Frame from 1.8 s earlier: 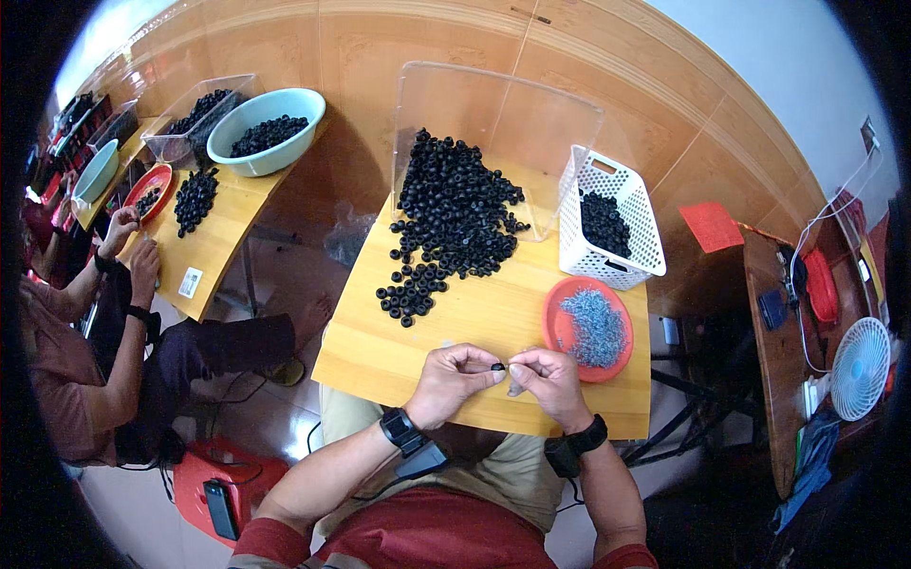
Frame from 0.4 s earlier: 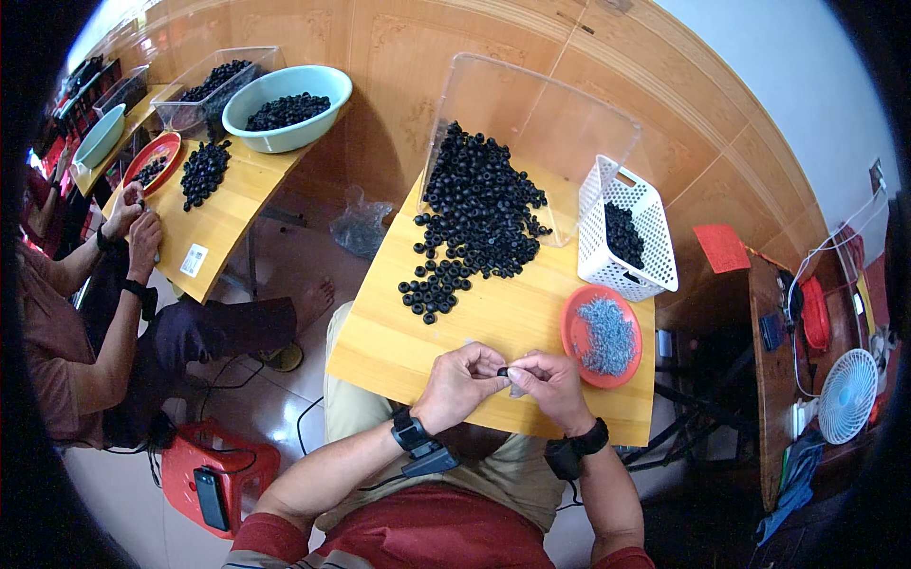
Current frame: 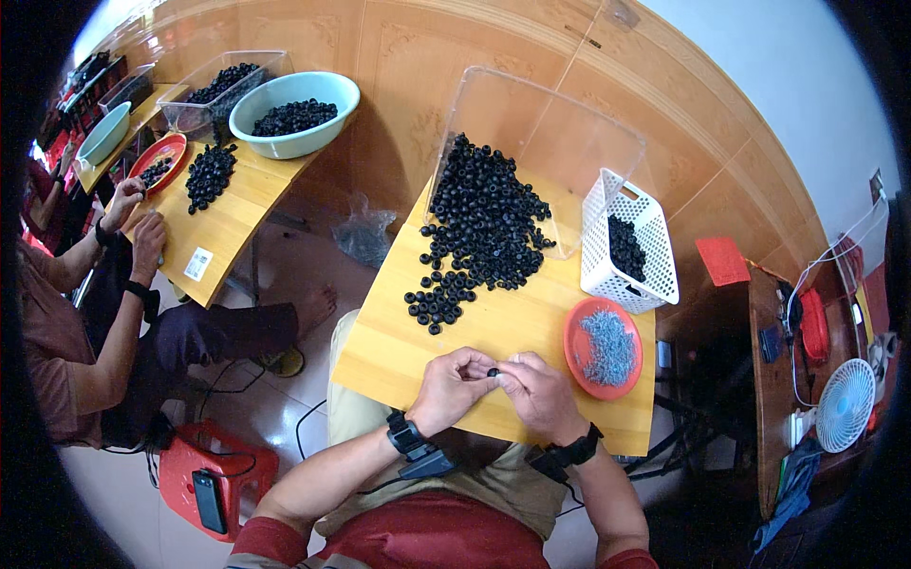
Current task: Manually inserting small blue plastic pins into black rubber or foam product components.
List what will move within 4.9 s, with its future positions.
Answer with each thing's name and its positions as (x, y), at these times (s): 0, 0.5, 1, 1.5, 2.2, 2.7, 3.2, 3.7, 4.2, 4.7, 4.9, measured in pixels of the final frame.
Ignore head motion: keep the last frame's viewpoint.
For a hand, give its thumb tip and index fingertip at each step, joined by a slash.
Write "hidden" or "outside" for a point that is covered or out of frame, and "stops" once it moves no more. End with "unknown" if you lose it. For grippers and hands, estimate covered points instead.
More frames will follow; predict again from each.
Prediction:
right hand: (504, 375)/(506, 365) (493, 299)/(493, 284) (500, 311)/(502, 305) (509, 353)/(501, 343) (509, 366)/(504, 358) (497, 378)/(495, 373) (494, 382)/(490, 378) (497, 379)/(486, 377) (499, 380)/(493, 379) (516, 362)/(515, 359) (605, 290)/(609, 283)

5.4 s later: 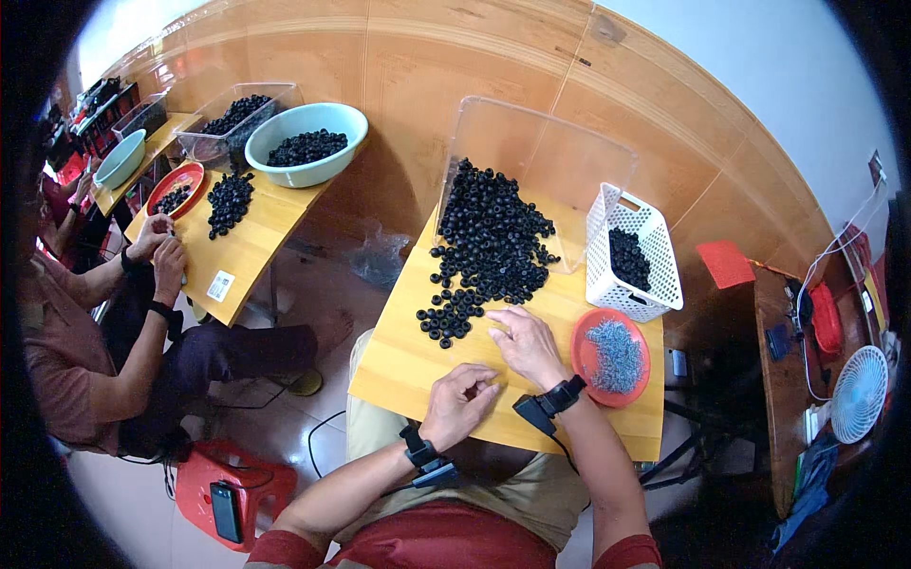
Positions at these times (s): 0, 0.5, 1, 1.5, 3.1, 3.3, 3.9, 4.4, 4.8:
black rubber ring: hidden (481, 320) (493, 364) (496, 384) hidden hidden hidden hidden hidden
left hand: (496, 388)/(494, 375) (494, 385)/(492, 374) (486, 376)/(477, 356) (491, 387)/(493, 377) (518, 392)/(520, 386) (546, 386)/(544, 387) (597, 370)/(597, 374) (595, 369)/(590, 368) (592, 369)/(588, 369)
right hand: (495, 330)/(494, 315) (484, 330)/(486, 317) (494, 370)/(499, 360) (562, 374)/(565, 366) (593, 372)/(593, 368) (593, 371)/(593, 368) (600, 376)/(597, 368) (604, 366)/(594, 369) (603, 367)/(595, 366)

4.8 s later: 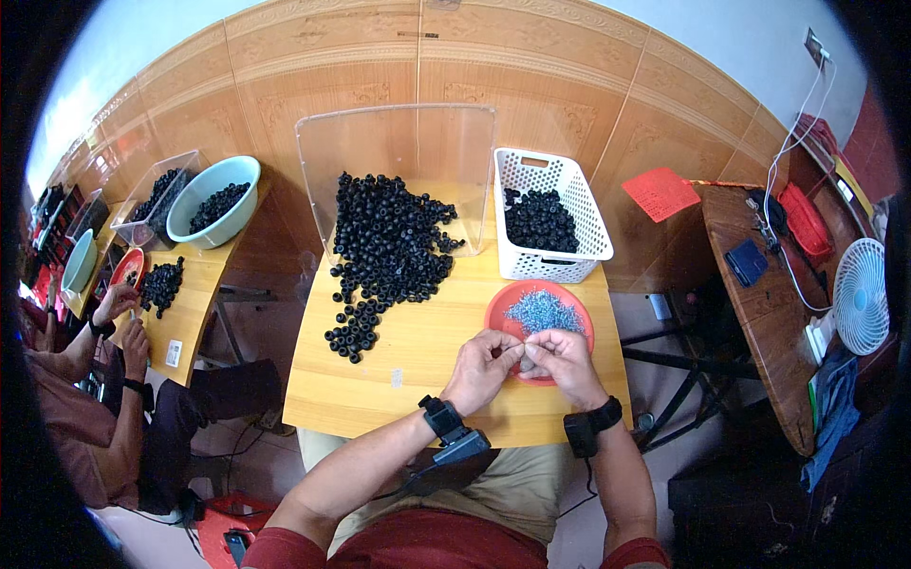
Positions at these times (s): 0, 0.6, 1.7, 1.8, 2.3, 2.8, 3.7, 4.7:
black rubber ring: hidden hidden (481, 376) (475, 375) (457, 380) (446, 382) (411, 375) (409, 379)
small blue pin: (524, 343) (528, 345) (502, 366) (495, 371) (469, 379) hidden hidden hidden
left hand: (519, 350)/(517, 350) (520, 348)/(516, 350) (485, 382)/(483, 374) (479, 382)/(477, 374) (457, 385)/(455, 375) (442, 388)/(444, 376) (412, 380)/(413, 367) (415, 385)/(412, 375)
right hand: (531, 345)/(523, 345) (532, 350)/(526, 341) (513, 365)/(505, 368) (505, 367)/(498, 370) (477, 377)/(469, 380) (458, 376)/(453, 380) (431, 333)/(432, 319) (426, 324)/(434, 320)

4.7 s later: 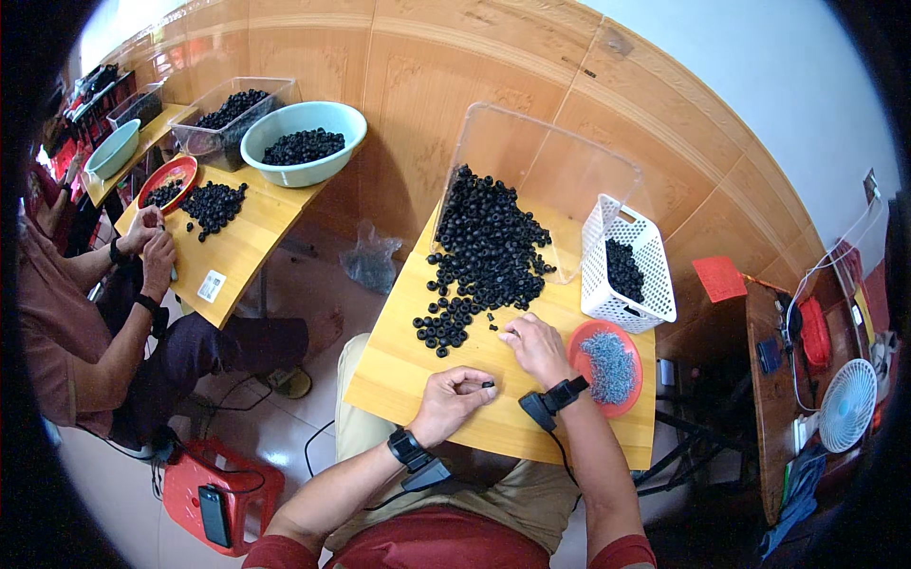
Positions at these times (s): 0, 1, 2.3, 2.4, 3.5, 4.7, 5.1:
right hand: (504, 335)/(511, 332) (511, 371)/(508, 367) (509, 381)/(504, 375) (509, 381)/(504, 376) (503, 391)/(499, 390) stops

